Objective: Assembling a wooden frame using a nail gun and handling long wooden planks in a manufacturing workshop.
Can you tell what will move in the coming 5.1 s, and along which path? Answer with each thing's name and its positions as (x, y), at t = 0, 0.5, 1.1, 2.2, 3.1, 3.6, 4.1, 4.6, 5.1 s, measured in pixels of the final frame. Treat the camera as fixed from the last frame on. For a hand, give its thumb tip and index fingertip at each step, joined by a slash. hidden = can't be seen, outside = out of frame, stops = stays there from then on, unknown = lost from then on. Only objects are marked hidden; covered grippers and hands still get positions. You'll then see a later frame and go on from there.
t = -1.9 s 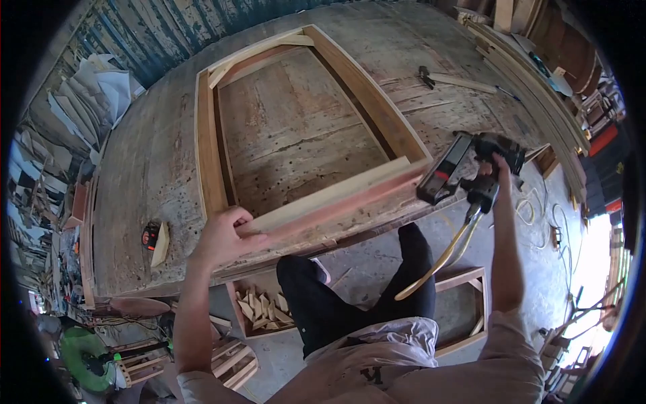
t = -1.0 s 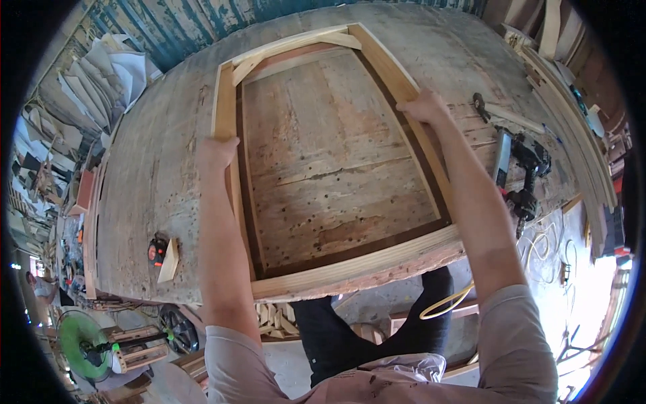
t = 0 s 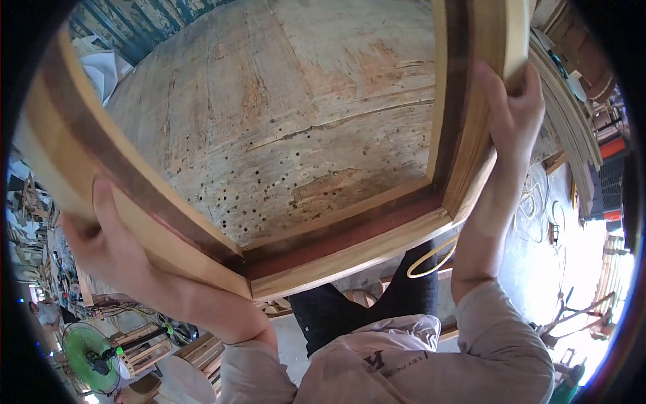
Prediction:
large rectangular wooden frame: (348, 240) (324, 281) (313, 216) (336, 183) stops
angle-cut wooden corner brace: hidden hidden hidden hidden hidden hidden (275, 297) (227, 306) (265, 290)
left hand: (100, 176)/(82, 182) (68, 263)/(50, 269) (115, 229)/(79, 244) (213, 339)/(212, 339) (301, 306)/(306, 307) (286, 297)/(287, 305) (275, 306)/(277, 305) (237, 319)/(238, 313) (269, 322)/(286, 318)
right hand: (480, 64)/(501, 64) (548, 106)/(558, 99) (507, 95)/(526, 91) (412, 279)/(428, 220) (187, 260)/(175, 262) unknown

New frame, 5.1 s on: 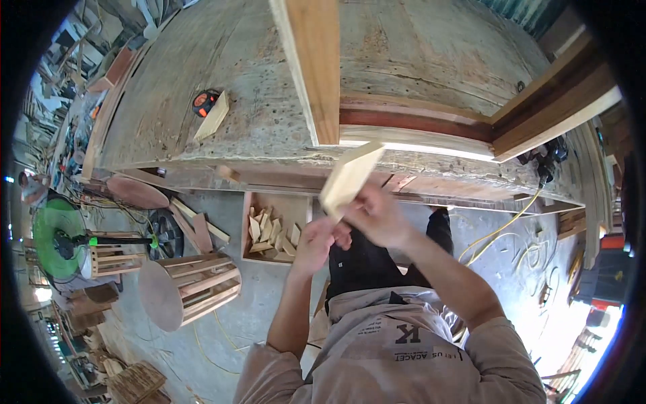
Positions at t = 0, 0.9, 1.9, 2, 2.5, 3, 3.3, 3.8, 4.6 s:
angle-cut wooden corner brace: (351, 178) (360, 121) (382, 75) (390, 76) (358, 122) stops
left hand: (330, 222)/(347, 227) (337, 96)/(340, 94) (402, 77)/(383, 51) (414, 78)/(378, 48) (330, 96)/(337, 96) (334, 97)/(337, 97) (330, 98)/(338, 100) (332, 95)/(337, 99) (347, 87)/(349, 86)
right hand: (344, 205)/(341, 193) (385, 136)/(386, 126) (395, 121)/(409, 99) (381, 123)/(391, 107) (376, 138)/(378, 129) (380, 139)/(381, 129) (380, 138)/(381, 130) (381, 138)/(381, 129) (377, 136)/(375, 127)

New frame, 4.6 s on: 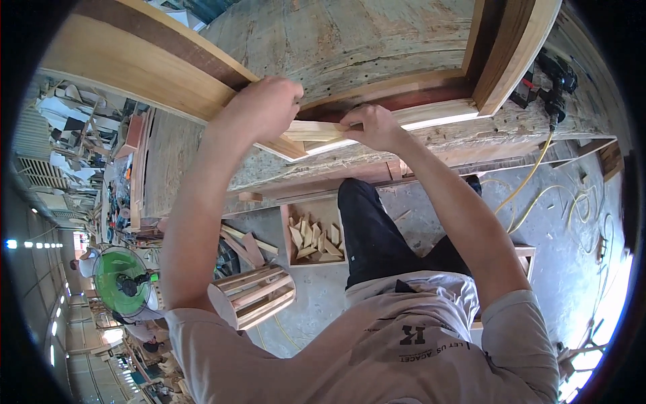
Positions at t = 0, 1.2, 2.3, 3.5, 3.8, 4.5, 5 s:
angle-cut wooden corner brace: (313, 130) (319, 130) (317, 129) (319, 137) (324, 137) (318, 131) (319, 131)
left hand: (280, 110)/(286, 106) (308, 119)/(260, 132) (308, 118)/(264, 130) (317, 128)/(270, 141) (323, 131)/(268, 156) (314, 121)/(272, 135) (314, 120)/(265, 133)
right hand: (347, 133)/(345, 124) (349, 138)/(347, 123) (348, 137)/(347, 128) (354, 143)/(351, 130) (357, 141)/(356, 131) (349, 136)/(348, 128) (351, 138)/(349, 126)

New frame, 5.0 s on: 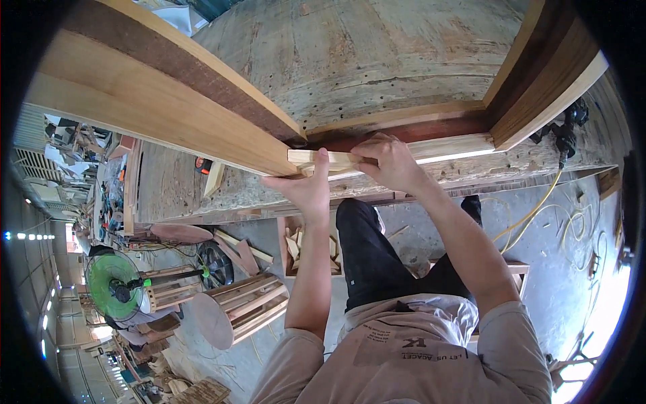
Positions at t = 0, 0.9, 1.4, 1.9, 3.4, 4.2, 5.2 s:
black pneumatic nail gun: (565, 127) (565, 127) (565, 127) (565, 127) (560, 125) (562, 241) (288, 152)
angle-cut wooden corner brace: (327, 159) (324, 159) (335, 154) (324, 156) (328, 155) (312, 155) (298, 161)
left hand: (322, 148)/(268, 157) (323, 149)/(271, 160) (328, 148)/(274, 158) (314, 159)/(255, 173) (316, 153)/(261, 166) (324, 151)/(274, 162) (329, 153)/(276, 156)
right hand: (360, 167)/(359, 154) (361, 167)/(359, 155) (514, 165)/(509, 162) (572, 133)/(568, 138) (567, 145)/(560, 144) (578, 255)/(570, 255) (415, 183)/(415, 176)

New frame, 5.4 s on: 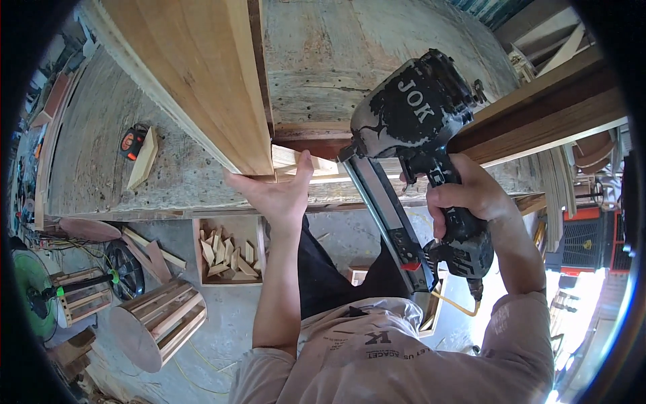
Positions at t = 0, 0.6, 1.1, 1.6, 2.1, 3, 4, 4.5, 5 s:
large rectangular wooden frame: (328, 144) (328, 144) (328, 144) (328, 144) (379, 163) (444, 161) (436, 158) (445, 154) (441, 155)
black pneumatic nail gun: (419, 157) (427, 163) (398, 175) (402, 183) (446, 203) (459, 226) (456, 225) (442, 232) (435, 235)
angle-cut wooden corner brace: (301, 161) (303, 161) (286, 158) (288, 161) (398, 157) stops
left hand: (307, 154)/(246, 150) (306, 154)/(237, 152) (317, 168)/(228, 168) (307, 175)/(227, 171) (138, 86)/(153, 28) outside outside outside outside
right hand: (432, 199)/(410, 182) (444, 201)/(420, 184) (426, 206)/(380, 188) (433, 206)/(380, 192) (460, 237)/(425, 203) (445, 262)/(439, 235) (435, 252)/(435, 250) (445, 251)/(423, 224) (444, 244)/(421, 224)

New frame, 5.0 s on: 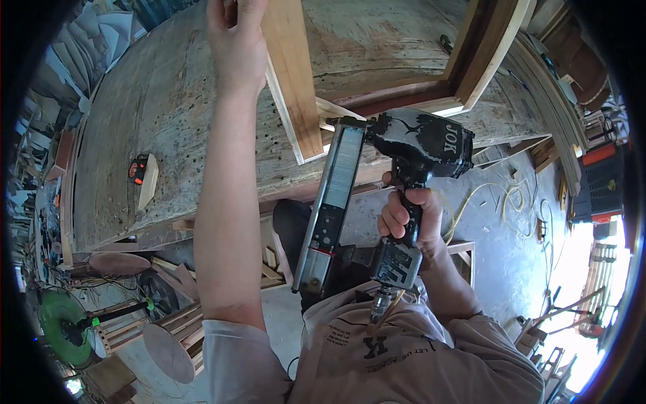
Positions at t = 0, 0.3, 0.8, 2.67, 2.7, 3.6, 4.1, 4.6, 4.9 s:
large rectangular wooden frame: (384, 103) (388, 105) (390, 105) (282, 131) stops
black pneumatic nail gun: (394, 180) (401, 181) (397, 184) (447, 90) (447, 90) (457, 93) (436, 90) (458, 99) (461, 100)
angle-cut wooden corner brace: (148, 182) (148, 182) (148, 182) (136, 197) (139, 193) (322, 104) (298, 122) (350, 118) (361, 117)
left hand: outside outside outside (138, 198)/(131, 193) (141, 196)/(135, 191) (352, 120)/(334, 106) (317, 134)/(305, 121) (338, 134)/(335, 120) (345, 134)/(343, 118)
right hand: (413, 189)/(385, 176) (420, 194)/(384, 175) (415, 193)/(383, 175) (457, 113)/(459, 112) (450, 114)/(455, 111) (463, 109)/(467, 117) (441, 119)/(442, 124) (472, 109)/(474, 120) (473, 111)/(477, 121)

